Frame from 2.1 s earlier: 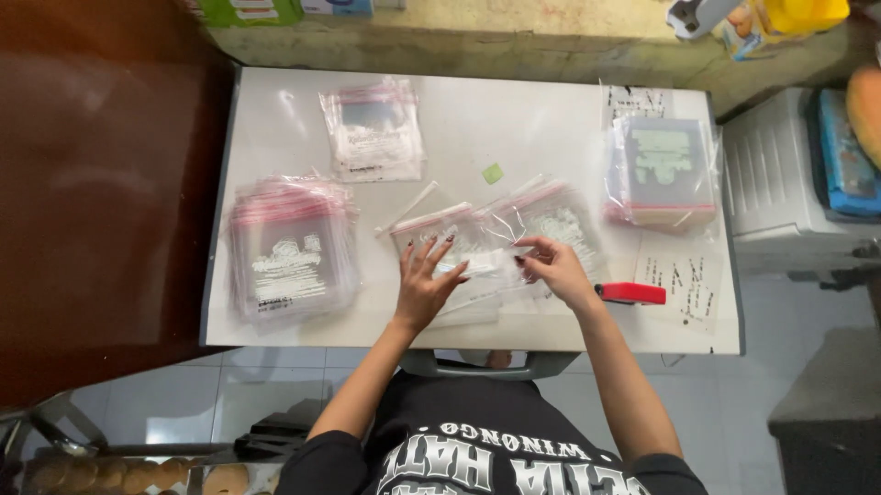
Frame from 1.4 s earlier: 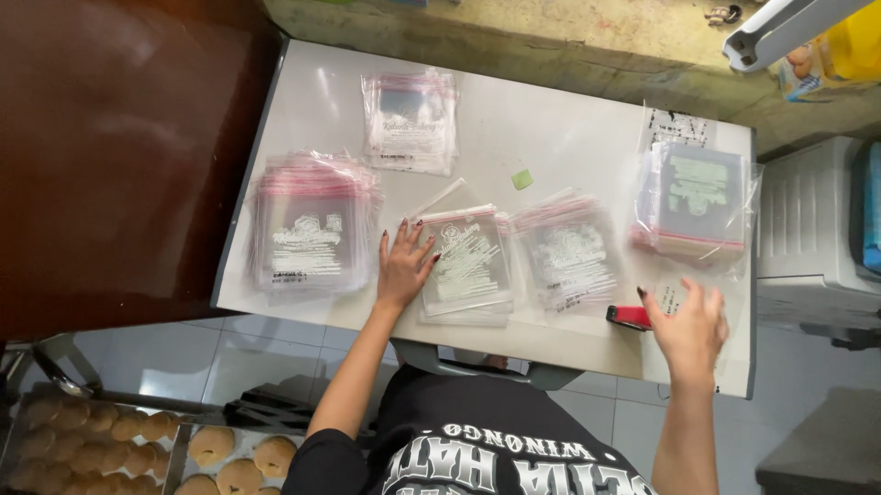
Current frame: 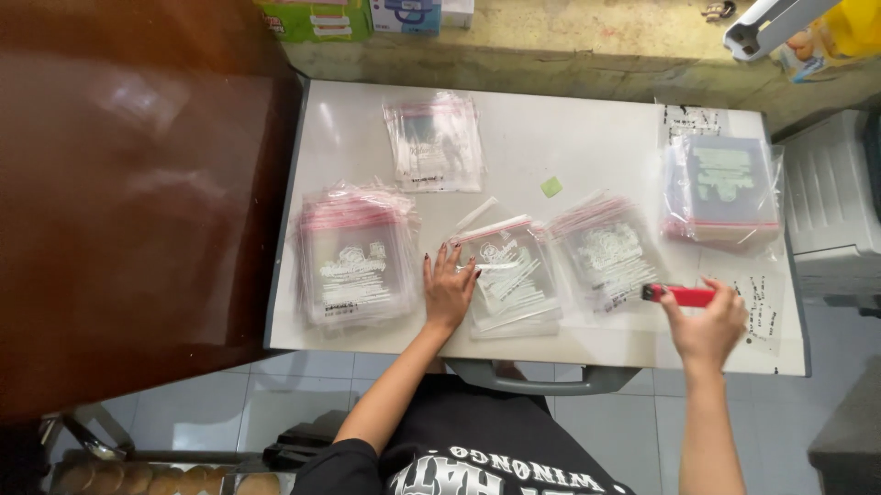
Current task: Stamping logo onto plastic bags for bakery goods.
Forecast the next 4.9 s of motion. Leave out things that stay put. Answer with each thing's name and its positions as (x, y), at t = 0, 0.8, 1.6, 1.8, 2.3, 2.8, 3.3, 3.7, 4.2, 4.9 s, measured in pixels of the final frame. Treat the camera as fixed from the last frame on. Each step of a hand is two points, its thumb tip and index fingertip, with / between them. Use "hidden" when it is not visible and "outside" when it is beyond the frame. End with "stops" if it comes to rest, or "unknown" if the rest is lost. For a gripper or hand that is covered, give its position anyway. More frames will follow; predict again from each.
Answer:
red self-inking stamp: (680, 294) (688, 305) (682, 303) (689, 311) (695, 316) (513, 305) (513, 304) (519, 303) (670, 304) (677, 299)
clear printed plastic bag: (508, 275) (560, 263) (609, 255) stops
left hand: (478, 275)/(474, 259) (503, 292)/(498, 262) (484, 279)/(477, 260) (484, 280)/(477, 260) (475, 284)/(473, 260) (479, 285)/(473, 261) (480, 285)/(475, 261) (483, 290)/(478, 266) (484, 288)/(479, 269) (485, 283)/(479, 260)
right hand: (655, 293)/(702, 282) (603, 269)/(586, 246) (675, 299)/(693, 275) (660, 317)/(699, 287) (656, 316)/(702, 310) (493, 322)/(509, 289) (490, 318)/(512, 289) (502, 315)/(526, 291) (655, 296)/(698, 297) (541, 271)/(555, 274)

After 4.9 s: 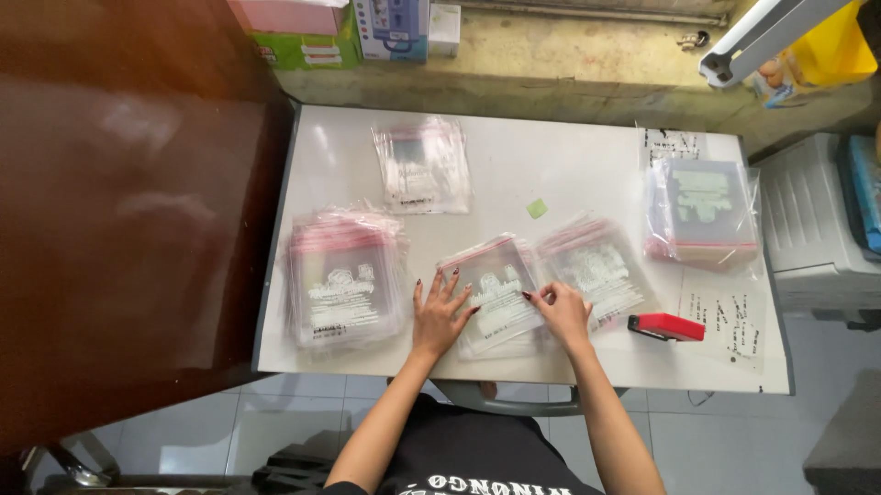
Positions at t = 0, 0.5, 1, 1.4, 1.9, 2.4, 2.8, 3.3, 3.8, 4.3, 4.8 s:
red self-inking stamp: (668, 327) (668, 327) (668, 327) (668, 327) (668, 327) (603, 319) (502, 330) (546, 328) (630, 339) (687, 358) (644, 346)
clear printed plastic bag: (496, 293) (505, 292) (592, 277) (588, 278) (596, 276) (596, 276) (596, 276) (596, 276) (596, 276) (596, 276) hidden
clear printed plastic bag: hidden hidden (495, 293) (495, 293) (495, 293) (495, 293) (495, 293) (495, 293) (489, 284) (576, 264) (598, 274)
left hand: (474, 309)/(467, 286) (466, 304)/(462, 277) (466, 307)/(465, 285) (465, 306)/(462, 284) (465, 307)/(464, 283) (469, 305)/(463, 283) (468, 306)/(461, 284) (469, 305)/(463, 288) (466, 299)/(464, 290) (558, 270)/(555, 261) (520, 266)/(515, 244)
right hand: (530, 296)/(544, 298) (557, 290)/(555, 280) (643, 276)/(634, 266) (634, 274)/(632, 273) (643, 284)/(670, 275) (592, 324)/(622, 308) (480, 341)/(499, 318) (536, 336)/(559, 318) (618, 337)/(647, 330) (672, 352)/(701, 353) (632, 339)/(658, 335)

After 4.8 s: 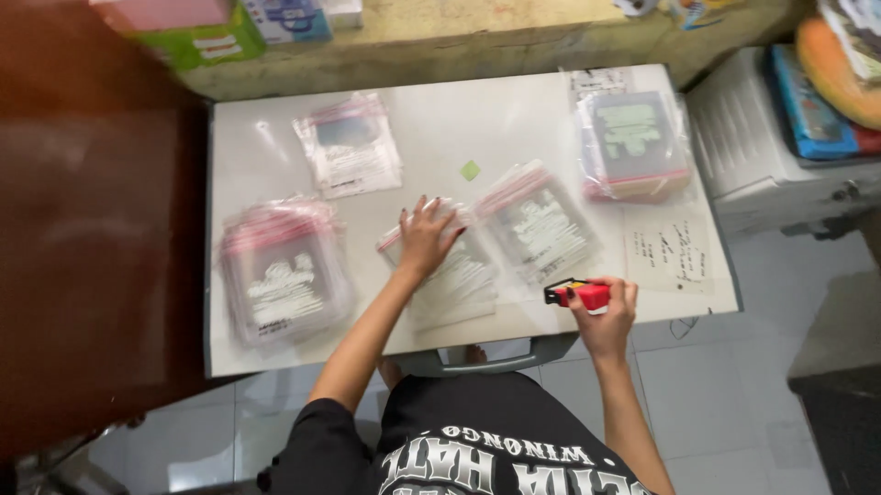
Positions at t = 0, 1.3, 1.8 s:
red self-inking stamp: (578, 294) (539, 311) (571, 342)
clear printed plastic bag: (443, 265) (424, 272) (514, 232)
left hand: (460, 235)/(453, 214) (427, 268)/(430, 258) (493, 234)/(489, 212)
right hand: (570, 289)/(595, 280) (529, 310)/(555, 297) (560, 340)/(589, 335)

